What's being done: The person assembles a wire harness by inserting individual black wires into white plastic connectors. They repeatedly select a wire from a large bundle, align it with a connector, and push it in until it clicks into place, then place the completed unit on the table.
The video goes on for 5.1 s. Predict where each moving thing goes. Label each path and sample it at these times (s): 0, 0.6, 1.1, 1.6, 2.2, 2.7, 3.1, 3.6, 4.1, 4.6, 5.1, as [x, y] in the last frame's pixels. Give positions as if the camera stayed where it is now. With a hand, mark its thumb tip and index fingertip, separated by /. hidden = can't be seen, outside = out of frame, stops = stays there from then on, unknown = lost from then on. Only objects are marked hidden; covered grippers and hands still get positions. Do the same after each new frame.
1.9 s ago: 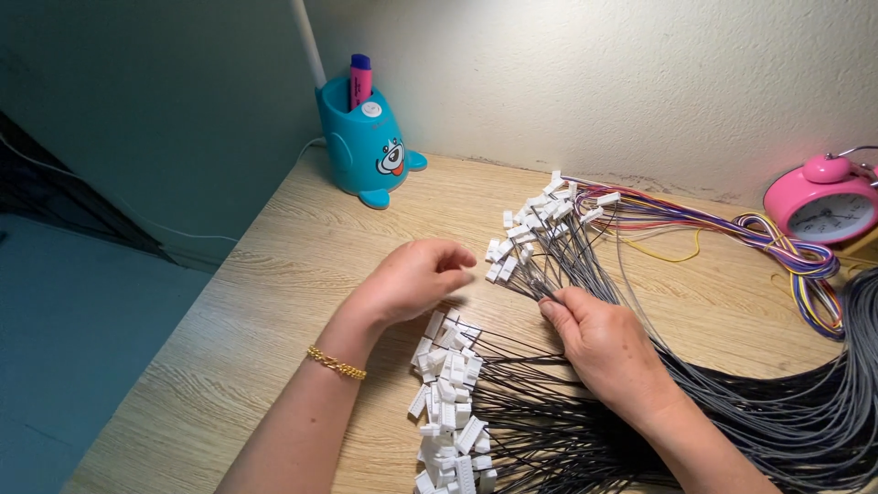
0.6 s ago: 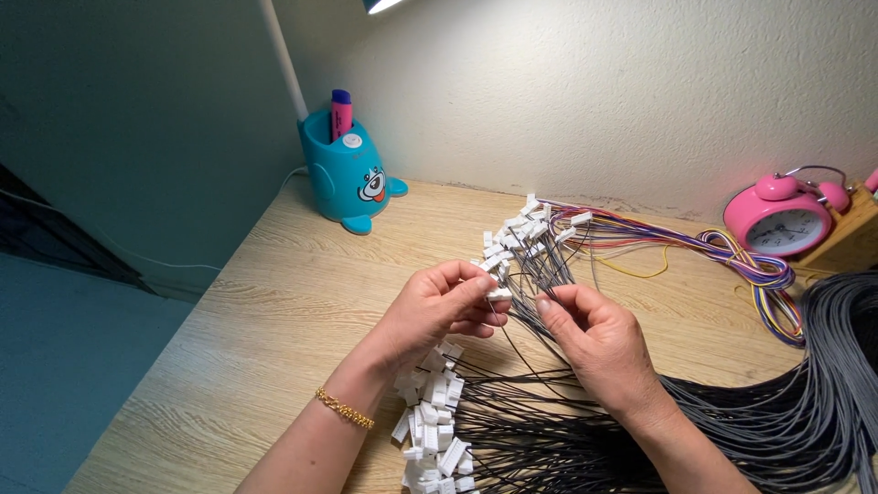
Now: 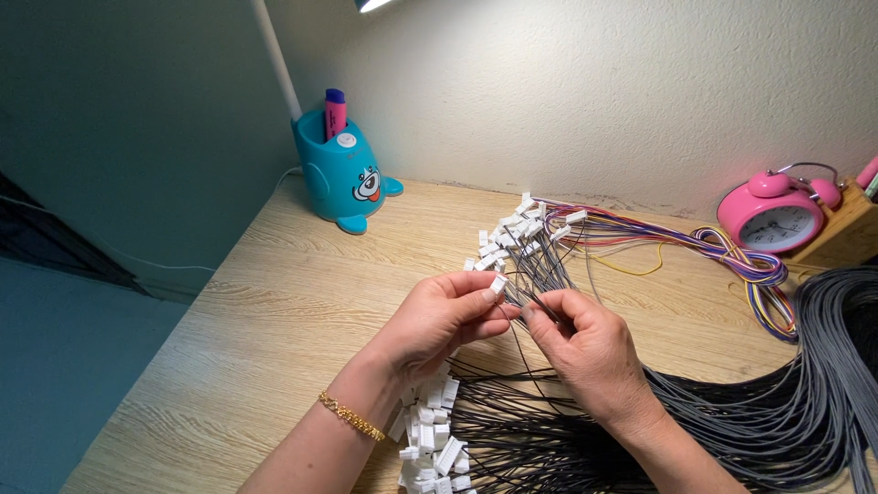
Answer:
white connector with black wire: [498, 284] [502, 290] [505, 293] [509, 293] [517, 296] [498, 281] [465, 293] [471, 287] [471, 287] [471, 287] hidden
white connector with black wire: hidden hidden hidden hidden hidden hidden hidden hidden hidden [462, 314] [474, 289]
bundle of gray wires: [734, 425] [735, 427] [736, 429] [737, 429] [740, 427] [728, 425] [714, 422] [734, 419] [739, 419] [737, 420] [732, 424]
left hand: [498, 293]/[501, 284] [499, 301]/[497, 291] [503, 303]/[500, 295] [506, 304]/[505, 298] [509, 307]/[510, 300] [497, 288]/[501, 281] [467, 285]/[469, 276] [469, 374]/[465, 366] [476, 361]/[465, 360] [494, 328]/[491, 324] [479, 297]/[497, 279]
right hand: [528, 314]/[530, 318] [528, 317]/[533, 322] [529, 318]/[532, 316] [530, 320]/[531, 318] [528, 318]/[530, 320] [520, 317]/[516, 301] [506, 340]/[514, 351] [532, 311]/[527, 318] [533, 311]/[526, 320] [509, 345]/[502, 343] [517, 322]/[531, 349]

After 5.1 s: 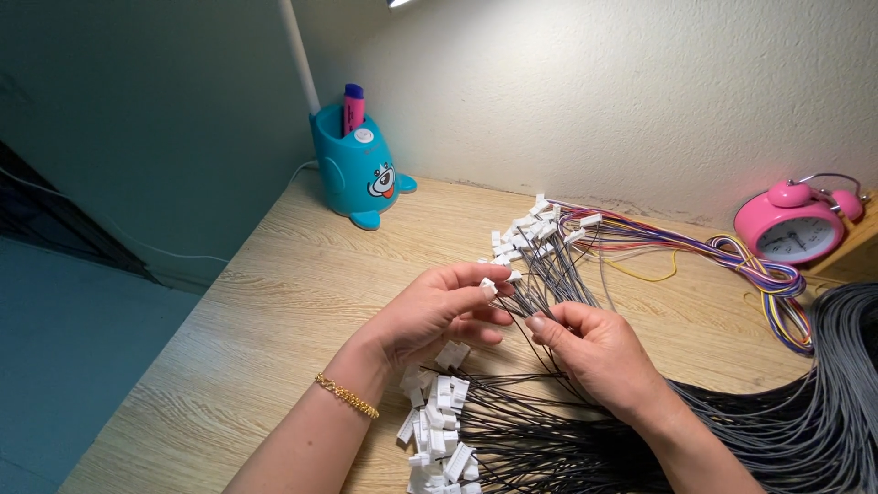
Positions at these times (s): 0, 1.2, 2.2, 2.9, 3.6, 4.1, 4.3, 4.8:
white connector with black wire: [488, 287] [495, 289] [516, 294] [517, 297] [519, 297] [516, 288] stops
left hand: [494, 295]/[511, 278] [499, 274]/[509, 283] [516, 304]/[520, 281] [519, 291]/[518, 298] [522, 293]/[517, 302] [514, 292]/[522, 282] [515, 294]/[521, 287] [516, 296]/[520, 293]
right hand: [530, 322]/[544, 350] [533, 323]/[550, 349] [541, 314]/[539, 327] [537, 321]/[535, 319] [544, 310]/[541, 316] [543, 315]/[546, 329] [539, 317]/[546, 332] [545, 312]/[549, 327]

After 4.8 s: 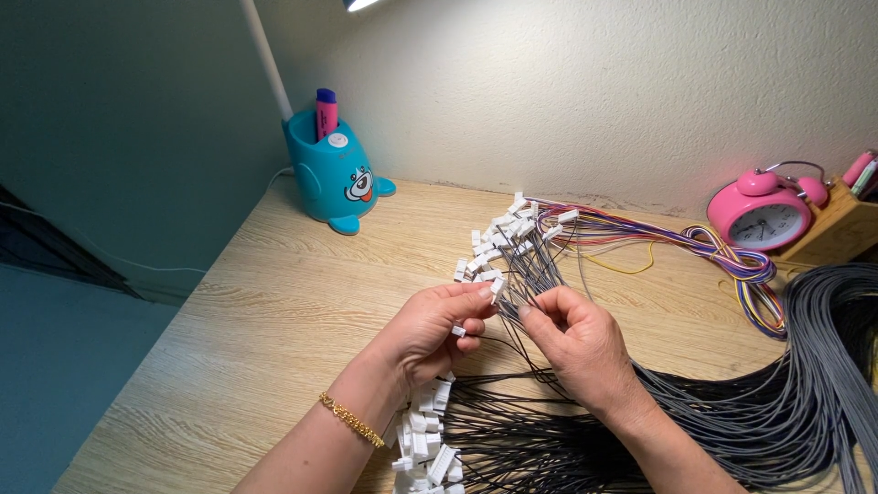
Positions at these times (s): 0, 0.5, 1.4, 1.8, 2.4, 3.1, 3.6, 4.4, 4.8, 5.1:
white connector with black wire: [458, 331] [461, 332] [470, 338] [469, 341] [468, 339] [474, 342] [475, 345] [466, 328] [475, 324] [487, 295]
left hand: [495, 295]/[500, 292] [498, 295]/[497, 296] [503, 296]/[503, 292] [506, 300]/[508, 298] [504, 290]/[506, 291] [509, 292]/[510, 292] [512, 298]/[512, 298] [487, 282]/[486, 272] [490, 277]/[486, 265] [488, 270]/[500, 275]
right hand: [524, 310]/[529, 325] [524, 312]/[531, 327] [524, 312]/[530, 330] [528, 312]/[544, 327] [529, 314]/[532, 315] [527, 316]/[531, 320] [524, 312]/[536, 334] [503, 327]/[492, 318] [490, 335]/[498, 345] [507, 323]/[520, 342]

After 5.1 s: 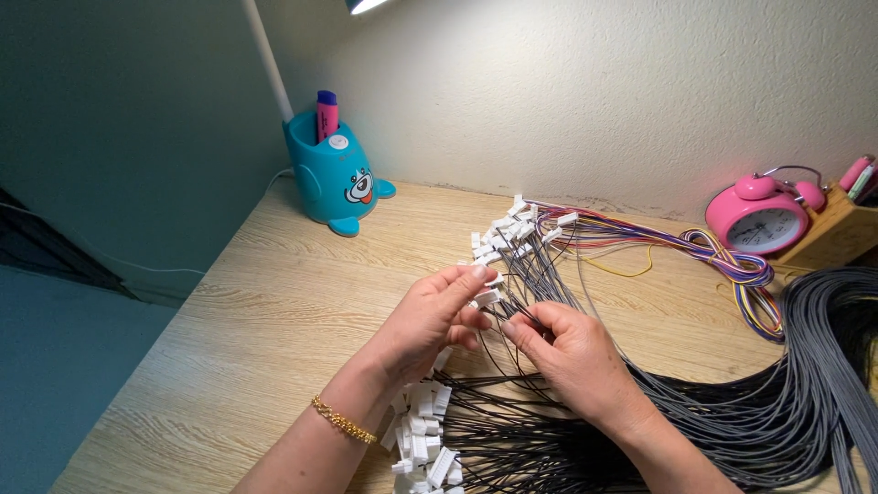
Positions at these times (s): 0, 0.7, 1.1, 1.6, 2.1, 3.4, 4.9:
left hand: [488, 273]/[499, 278] [495, 282]/[502, 298] [488, 298]/[492, 281] [490, 295]/[500, 287] [501, 298]/[497, 303] [497, 305]/[500, 285] [501, 309]/[502, 286]
right hand: [506, 325]/[519, 344] [506, 329]/[528, 349] [510, 319]/[512, 314] [522, 312]/[521, 326] [518, 314]/[522, 320] [519, 319]/[534, 338] [527, 320]/[536, 336]

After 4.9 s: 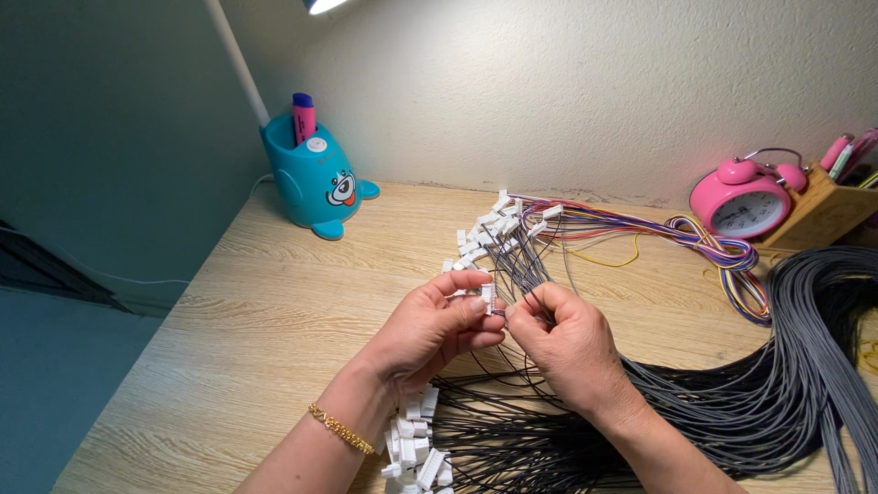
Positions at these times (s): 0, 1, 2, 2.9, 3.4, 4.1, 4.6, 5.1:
white connector with black wire: [488, 295] [488, 293] [491, 296] [447, 308] [448, 302] [448, 302] [448, 302] hidden
white connector with black wire: hidden hidden hidden hidden hidden hidden [446, 349] [463, 301]
left hand: [487, 306]/[487, 283] [486, 302]/[494, 280] [491, 306]/[493, 286] [440, 296]/[452, 277] [445, 359]/[445, 347] [435, 381]/[424, 366] [451, 370]/[445, 362] [471, 302]/[477, 296]
right hand: [514, 316]/[523, 331] [516, 313]/[523, 329] [510, 314]/[522, 330] [495, 340]/[484, 342] [488, 379]/[492, 372] [514, 339]/[523, 335] [518, 298]/[505, 314] [505, 316]/[504, 318]

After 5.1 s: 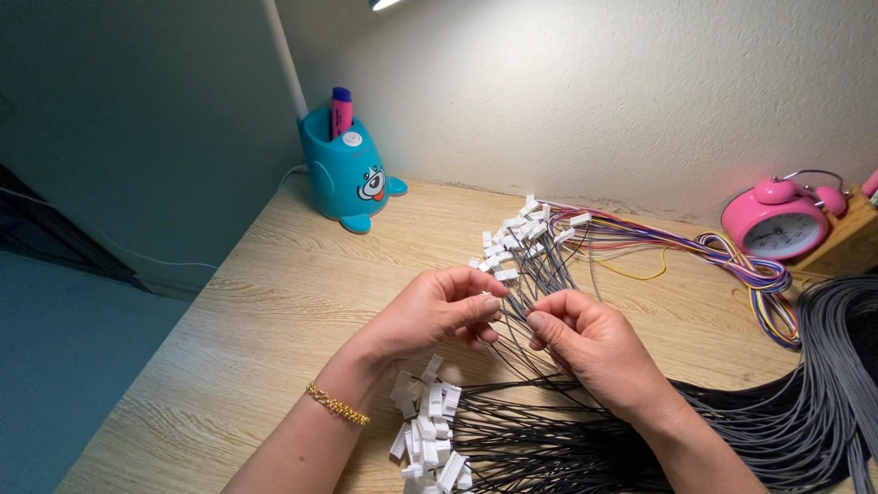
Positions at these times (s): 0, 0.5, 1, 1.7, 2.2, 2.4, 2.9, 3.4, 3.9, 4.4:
white connector with black wire: [490, 301] [502, 309] [503, 311] [495, 295] [504, 301] [506, 304] [508, 304] stops
left hand: [498, 302]/[504, 297] [512, 310]/[509, 312] [513, 310]/[509, 314] [498, 304]/[505, 293] [503, 302]/[515, 297] [507, 305]/[519, 301] [508, 307]/[517, 301] [510, 306]/[521, 299] [510, 309]/[519, 304] [511, 311]/[519, 306]
right hand: [531, 319]/[529, 320] [527, 324]/[524, 333] [528, 322]/[528, 324] [536, 316]/[542, 328] [535, 314]/[540, 331] [532, 317]/[543, 340] [532, 316]/[546, 338] [532, 331]/[525, 329] [531, 327]/[535, 344] [534, 328]/[536, 343]

